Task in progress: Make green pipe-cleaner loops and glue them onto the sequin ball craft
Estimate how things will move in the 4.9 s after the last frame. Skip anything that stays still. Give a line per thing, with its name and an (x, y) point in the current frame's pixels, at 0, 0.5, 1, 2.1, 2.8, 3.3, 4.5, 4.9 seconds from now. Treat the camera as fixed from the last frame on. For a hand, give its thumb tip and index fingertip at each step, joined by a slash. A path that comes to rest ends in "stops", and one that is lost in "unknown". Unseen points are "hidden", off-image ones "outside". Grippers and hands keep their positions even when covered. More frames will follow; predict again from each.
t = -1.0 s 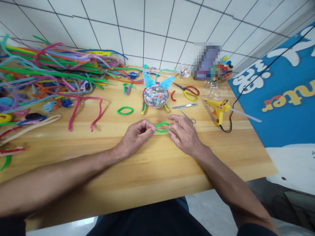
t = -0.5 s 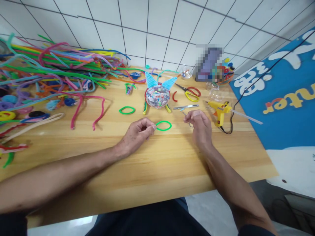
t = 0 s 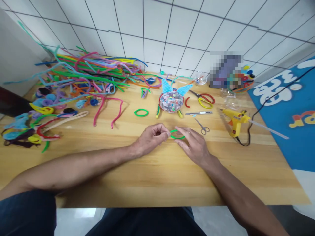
green pipe-cleaner loop: (177, 134) (178, 131) (180, 130) (183, 132) (184, 131) (184, 130) (182, 129) (180, 130)
right hand: (175, 139)/(172, 126) (178, 137)/(176, 125) (181, 131)/(179, 132) (178, 134)/(174, 139) (172, 140)/(171, 128) (176, 138)/(174, 124) (177, 136)/(175, 125) (181, 132)/(180, 136)

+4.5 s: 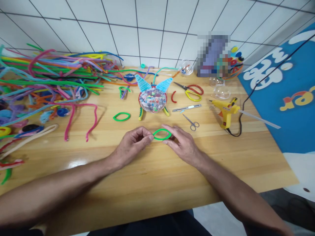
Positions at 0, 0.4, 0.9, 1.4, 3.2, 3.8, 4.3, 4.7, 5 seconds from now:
green pipe-cleaner loop: (162, 134) (161, 136) (163, 137) (165, 140) (170, 138) stops
green pipe-cleaner loop: (122, 117) (122, 117) (122, 117) (122, 117) (124, 116) (154, 138) stops
left hand: (155, 136)/(149, 141) (156, 137)/(149, 142) (156, 138)/(150, 142) (158, 141)/(155, 138) (123, 119)/(122, 123) (150, 142)/(148, 136) (150, 135)/(142, 142) stops
right hand: (163, 139)/(159, 126) (167, 133)/(167, 137) (161, 140)/(155, 131) (163, 137)/(158, 132) outside (158, 136)/(162, 141) (156, 138)/(161, 143) (157, 139)/(160, 139) (158, 139)/(158, 133)

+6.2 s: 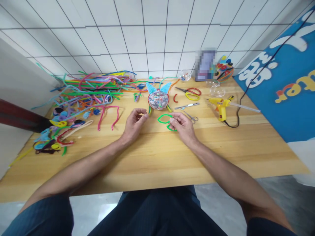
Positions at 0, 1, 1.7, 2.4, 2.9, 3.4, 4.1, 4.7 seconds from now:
green pipe-cleaner loop: (165, 119) (170, 118) (170, 113) (161, 106) (161, 105) (162, 105) (160, 106) (160, 107)
left hand: (148, 115)/(145, 112) (160, 112)/(155, 91) (162, 115)/(154, 95) (162, 115)/(156, 95) (159, 112)/(158, 95) (155, 107)/(156, 94) (154, 108)/(155, 96) (154, 108)/(155, 97)
right hand: (167, 118)/(168, 116) (171, 114)/(174, 116) (173, 113)/(175, 111) (164, 105)/(166, 103) (165, 103)/(165, 101) (165, 103)/(168, 100) stops

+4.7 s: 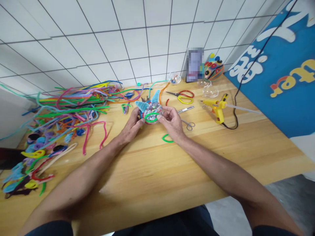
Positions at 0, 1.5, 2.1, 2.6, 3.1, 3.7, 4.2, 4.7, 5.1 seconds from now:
green pipe-cleaner loop: (152, 117) (152, 117) (152, 117) (152, 117) (154, 118) (163, 127) stops
yellow hot glue gun: (217, 107) (217, 107) (217, 107) (217, 107) (217, 107) (217, 107) (218, 104) (221, 98) (173, 127)
left hand: (145, 120)/(145, 107) (145, 120)/(146, 106) (145, 120)/(146, 105) (145, 120)/(146, 105) (150, 123)/(147, 105) (156, 128)/(149, 105) (157, 125)/(149, 109) stops
right hand: (156, 115)/(161, 109) (156, 115)/(162, 109) (156, 115)/(162, 109) (156, 115)/(162, 108) (158, 116)/(161, 116) (174, 121)/(176, 123) (211, 114)/(217, 111) (210, 106)/(211, 103) (175, 130)/(171, 123)

